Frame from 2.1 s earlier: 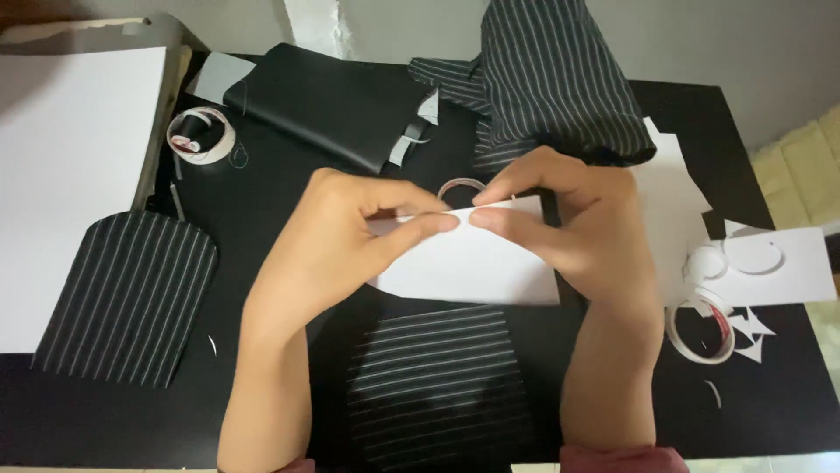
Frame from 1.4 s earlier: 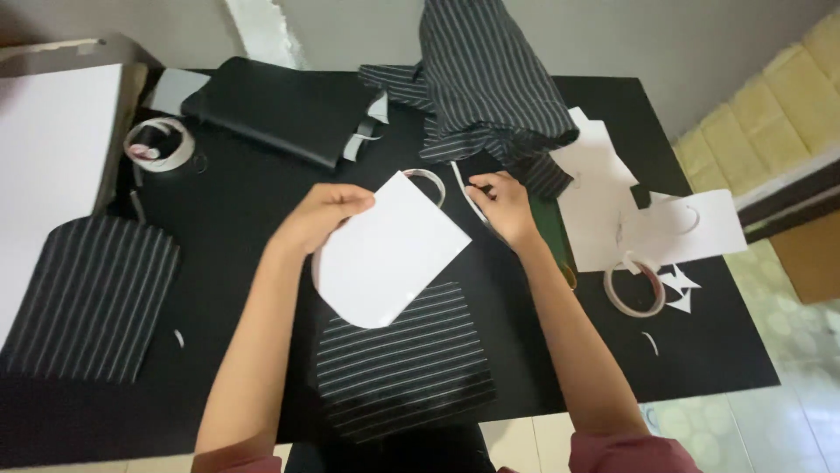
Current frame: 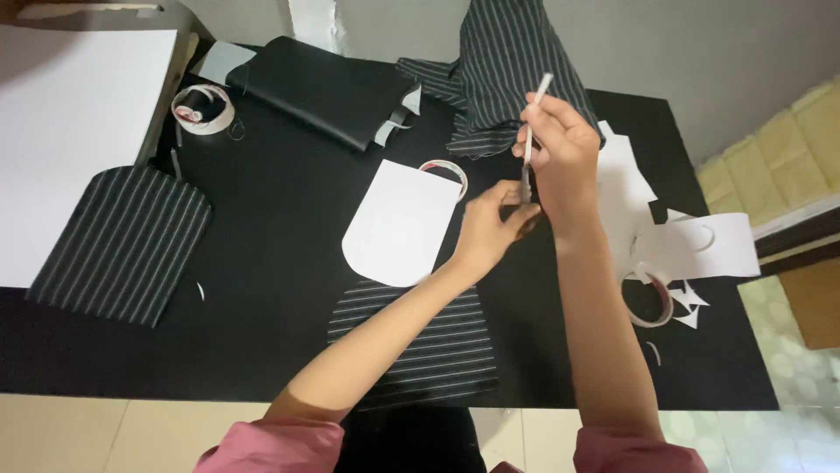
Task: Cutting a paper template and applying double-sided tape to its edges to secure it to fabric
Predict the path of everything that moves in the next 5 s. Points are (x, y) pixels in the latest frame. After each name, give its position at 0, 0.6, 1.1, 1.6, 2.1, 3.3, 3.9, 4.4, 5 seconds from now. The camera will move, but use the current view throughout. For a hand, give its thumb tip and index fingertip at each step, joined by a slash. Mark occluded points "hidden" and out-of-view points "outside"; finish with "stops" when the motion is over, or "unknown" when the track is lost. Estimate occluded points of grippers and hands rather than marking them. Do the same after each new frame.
white paper template with rounded end: (400, 223) (400, 223) (400, 223) (400, 223) (400, 223) (414, 221) (465, 157) (462, 144) (463, 134)
orange-handled scissors: (526, 200) (535, 259) (525, 253) stops
long thin white tape strip: (533, 125) (584, 144) (561, 217) (450, 198) (420, 207) (527, 182) (518, 119) (492, 88) (479, 84)
left hand: (543, 213)/(528, 188) (544, 275)/(540, 271) (472, 183)/(499, 189) (415, 191)/(414, 177) (392, 204)/(411, 207) (407, 184)/(385, 155) (467, 95)/(486, 88) (465, 102)/(498, 98) (469, 90)/(482, 90)
right hand: (530, 108)/(530, 100) (662, 108)/(620, 102) (570, 230)/(553, 193) (495, 195)/(492, 165) (445, 212)/(448, 171) (536, 181)/(532, 171) (522, 129)/(525, 129) (499, 99)/(501, 111) (491, 101)/(491, 107)

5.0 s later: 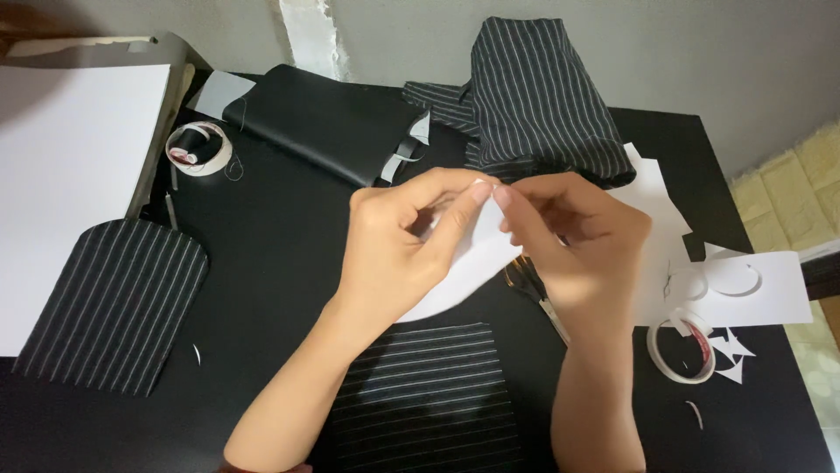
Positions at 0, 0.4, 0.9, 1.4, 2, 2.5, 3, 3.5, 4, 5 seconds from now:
white paper template with rounded end: (470, 260) (440, 225) (418, 220) (425, 230) (427, 234) (435, 252) (444, 263) (454, 272) (462, 271) (364, 314)
long thin white tape strip: (489, 174) (480, 169) (463, 153) (466, 160) (457, 154) (453, 173) (461, 185) (471, 208) (481, 176) hidden
left hand: (476, 191)/(492, 187) (429, 162)/(443, 158) (382, 135)/(395, 130) (384, 146)/(397, 143) (350, 141)/(362, 139) (385, 159)/(394, 159) (417, 192)/(420, 184) (424, 214)/(432, 204) (363, 201)/(401, 167) (333, 235)/(348, 229)
right hand: (503, 193)/(504, 199) (503, 197)/(510, 184) (529, 192)/(534, 183) (534, 188)/(541, 184) (571, 187)/(598, 180) (521, 185)/(529, 187) (534, 197)/(519, 185) (515, 212)/(516, 212) (566, 188)/(571, 179) (602, 216)/(586, 220)

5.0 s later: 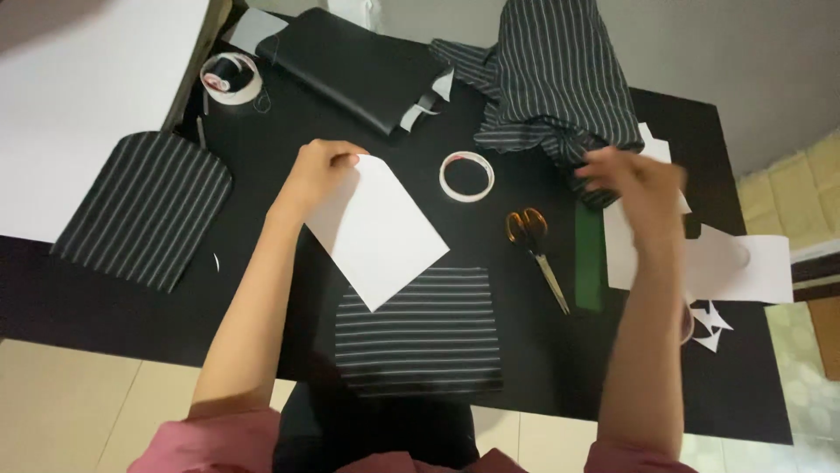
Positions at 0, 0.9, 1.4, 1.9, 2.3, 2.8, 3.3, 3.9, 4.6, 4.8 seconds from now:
orange-handled scissors: (539, 258) (539, 258) (539, 258) (539, 258) (542, 261) (545, 264) (583, 231) (512, 237) (511, 221) (513, 202)
white double-sided tape roll: (466, 176) (453, 167) (468, 178) (464, 179) (454, 186) (466, 184) (471, 198) (493, 198) (486, 194) (486, 194)
short white tape strip: hidden hidden hidden hidden hidden hidden hidden hidden (493, 164) (502, 146)
left hand: (352, 159)/(367, 155) (472, 195)/(471, 175) (475, 206)/(477, 192) (447, 206)/(462, 189) (483, 208)/(478, 221) (464, 176)/(465, 186) (471, 163)/(475, 176) (504, 168)/(506, 178) (497, 162)/(496, 168) (501, 152)/(503, 157)
right hand: (604, 151)/(588, 156) (478, 187)/(481, 170) (497, 185)/(500, 186) (507, 192)/(511, 196) (482, 223)/(490, 225) (551, 231)/(536, 237) (574, 266)/(577, 255) (547, 241)/(493, 283) (532, 220)/(514, 260) (547, 200)/(500, 244)

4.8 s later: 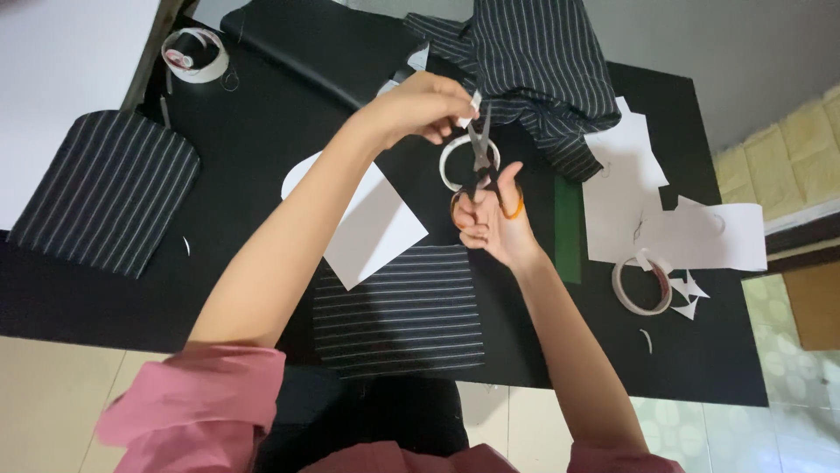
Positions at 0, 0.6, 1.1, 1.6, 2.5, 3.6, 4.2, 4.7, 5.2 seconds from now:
orange-handled scissors: (482, 166) (481, 126) (478, 125) (471, 135) (414, 177) (410, 180) (410, 183) (409, 184) (423, 168)
short white tape strip: (470, 109) (440, 153) (436, 150) (435, 161) (368, 106) (372, 112) (369, 113) (371, 114) (398, 107)
left hand: (469, 116)/(471, 121) (433, 174)/(441, 145) (421, 164)/(418, 148) (425, 173)/(423, 161) (366, 110)/(373, 109) (369, 114)/(378, 116) (367, 116)/(373, 116) (368, 117)/(373, 116) (357, 109)/(371, 113)
right hand: (517, 164)/(472, 212) (443, 145)/(449, 149) (439, 149)/(447, 145) (439, 159)/(446, 160) (399, 193)/(404, 209) (396, 203)/(421, 220) (404, 210)/(426, 225) (403, 211)/(424, 231) (406, 207)/(442, 209)

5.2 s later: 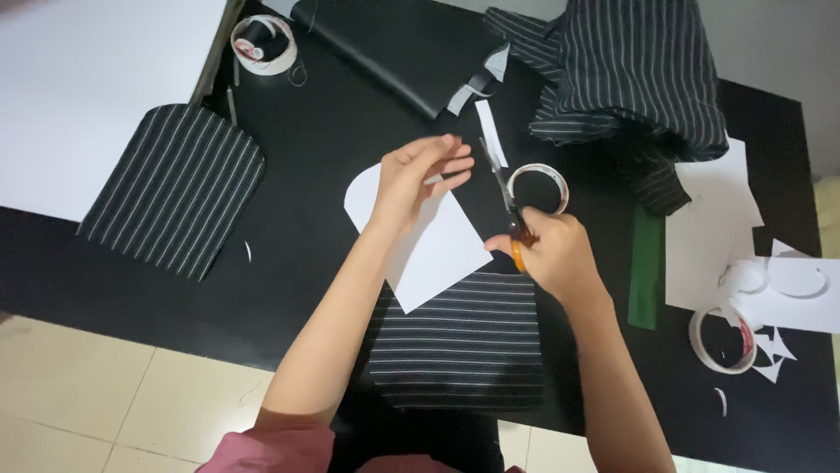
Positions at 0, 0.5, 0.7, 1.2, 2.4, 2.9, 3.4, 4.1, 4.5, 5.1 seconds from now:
orange-handled scissors: (509, 204) (494, 223) (492, 222) (543, 185) (625, 343) (634, 349) (640, 345) (644, 338) stops
short white tape strip: (491, 134) (465, 156) (448, 138) (464, 164) (480, 344) (488, 354) (489, 355) (488, 343) stops
left hand: (452, 139)/(462, 141) (455, 142)/(452, 134) (438, 132)/(438, 126) (458, 152)/(460, 147) (523, 356)/(500, 347) (538, 370)/(511, 356) (534, 370)/(505, 359) (546, 362)/(519, 351) stops
right hand: (486, 245)/(526, 252) (478, 251)/(507, 270) (479, 248)/(506, 273) (532, 206)/(510, 240) (657, 413)/(687, 398) (663, 427)/(698, 407) (665, 419)/(701, 399) (672, 411)/(700, 397) (671, 408)/(704, 398) (679, 404)/(681, 393)

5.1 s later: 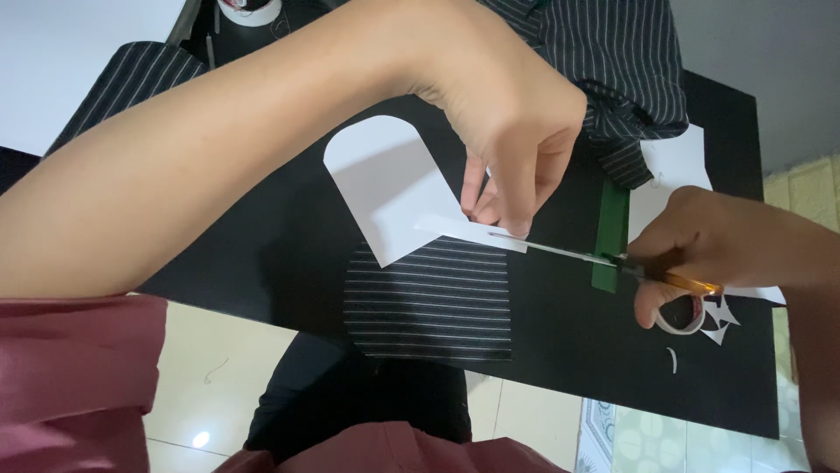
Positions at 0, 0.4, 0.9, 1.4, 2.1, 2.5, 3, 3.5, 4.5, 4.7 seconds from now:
white paper template with rounded end: (391, 189) (391, 189) (391, 189) (391, 189) (400, 178) (403, 186) (416, 180) (420, 176) (418, 179) (416, 139)
orange-handled scissors: (614, 263) (599, 264) (571, 179) hidden hidden (547, 170) stops
short white tape strip: (472, 231) (470, 233) (490, 86) (457, 109) (491, 72) (485, 58) (462, 53) (439, 25) (450, 34) (447, 30)
left hand: (526, 241)/(502, 237) (508, 230)/(479, 233) (462, 67)/(481, 68) (394, 102)/(439, 97) (368, 160)/(333, 117) (365, 164)/(341, 118) (380, 153)/(369, 113) (390, 156)/(370, 124) (383, 160)/(360, 101) (397, 89)/(385, 61)
right hand: (639, 318)/(642, 312) (628, 330)/(644, 312) (557, 213)/(596, 205) (512, 144)/(518, 129) (494, 112)/(499, 105) (473, 121)/(490, 89) (435, 140)/(467, 80) (410, 158)/(440, 57) (413, 148)/(448, 64) (468, 71)/(471, 56)

